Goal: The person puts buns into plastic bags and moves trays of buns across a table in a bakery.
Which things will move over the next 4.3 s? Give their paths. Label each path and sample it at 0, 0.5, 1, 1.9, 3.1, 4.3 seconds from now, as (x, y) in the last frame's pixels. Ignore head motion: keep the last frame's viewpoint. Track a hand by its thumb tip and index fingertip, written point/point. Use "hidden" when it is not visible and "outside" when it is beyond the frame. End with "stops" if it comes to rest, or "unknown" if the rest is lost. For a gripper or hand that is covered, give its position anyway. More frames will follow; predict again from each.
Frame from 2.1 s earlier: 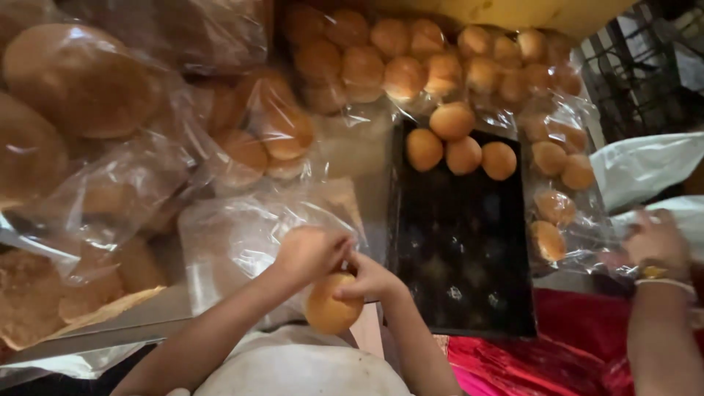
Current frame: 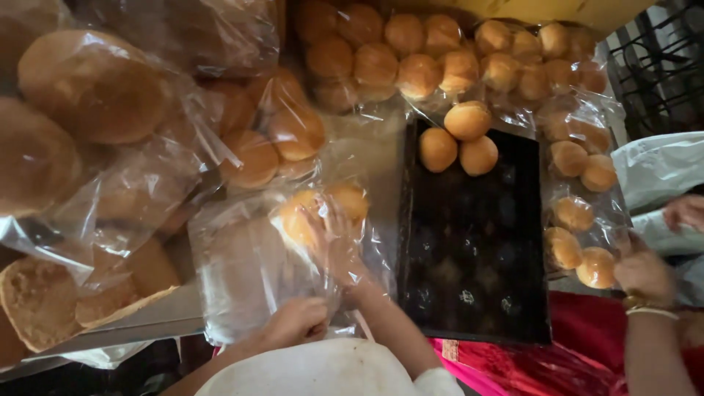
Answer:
round golden bun: (300, 217) (282, 241) (279, 215) (267, 214) stops
round golden bun: (345, 204) (334, 214) (333, 194) (318, 197) stops
round golden bun: (468, 120) (468, 120) (468, 120) (487, 140) (417, 175) (342, 351)
round golden bun: (437, 150) (437, 150) (437, 150) (437, 150) (426, 140) (338, 281)
clear plastic bag: (328, 247) (321, 258) (324, 242) (302, 242) (309, 254) (292, 229)
left hand: (321, 333)/(311, 327) (307, 319)/(297, 317) (316, 335)/(312, 334) (273, 311)/(270, 303) (285, 337)/(281, 324) (307, 303)/(312, 293)
right hand: (310, 237)/(301, 206) (295, 245)/(296, 224) (278, 243)/(290, 205) (462, 157)/(492, 130) (436, 162)/(449, 130) (362, 331)/(356, 273)

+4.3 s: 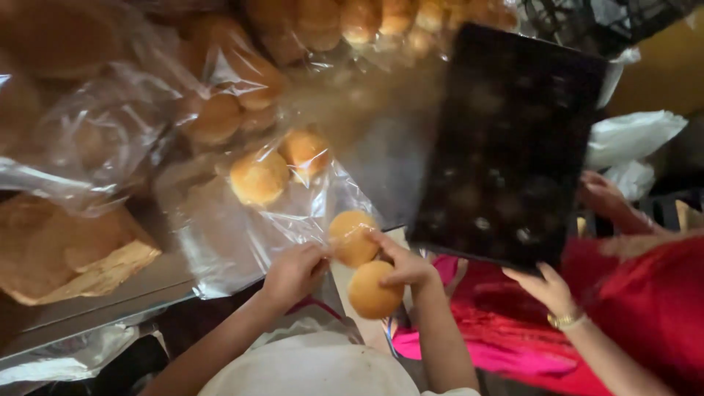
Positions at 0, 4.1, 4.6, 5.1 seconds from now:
round golden bun: (259, 177) hidden (456, 179) (449, 191)
round golden bun: (375, 289) (685, 251) (656, 201) (640, 198)
round golden bun: (353, 238) (509, 209) (494, 151) (482, 160)
clear plastic bag: (299, 196) (499, 209) (499, 173) (489, 175)
right hand: (383, 283)/(365, 234) (535, 236)/(511, 224) (549, 209)/(521, 194) (549, 203)/(516, 189)

